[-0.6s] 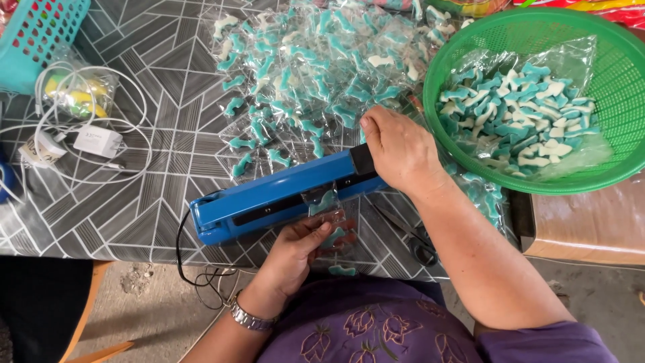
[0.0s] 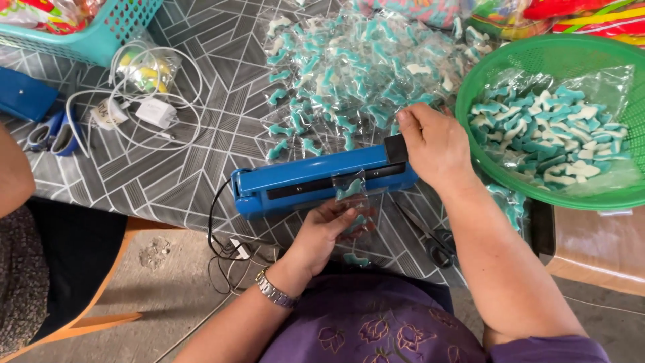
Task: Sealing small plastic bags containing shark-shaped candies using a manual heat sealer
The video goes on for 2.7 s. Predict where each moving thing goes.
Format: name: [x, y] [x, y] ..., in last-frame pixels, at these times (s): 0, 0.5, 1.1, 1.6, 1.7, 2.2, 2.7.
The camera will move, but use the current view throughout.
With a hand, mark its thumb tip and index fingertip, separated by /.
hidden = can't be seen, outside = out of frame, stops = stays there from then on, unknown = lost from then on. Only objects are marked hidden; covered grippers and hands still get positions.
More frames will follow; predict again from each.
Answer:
left hand: [357, 205]/[359, 200] [350, 201]/[359, 205] [351, 198]/[361, 209] [348, 201]/[358, 214] [351, 197]/[365, 210] [350, 202]/[357, 213] [362, 227]/[370, 205]
right hand: [402, 119]/[403, 125] [377, 194]/[396, 144] [342, 229]/[342, 168] [336, 223]/[334, 170] [349, 207]/[344, 156] [361, 174]/[362, 179] [385, 203]/[393, 180]

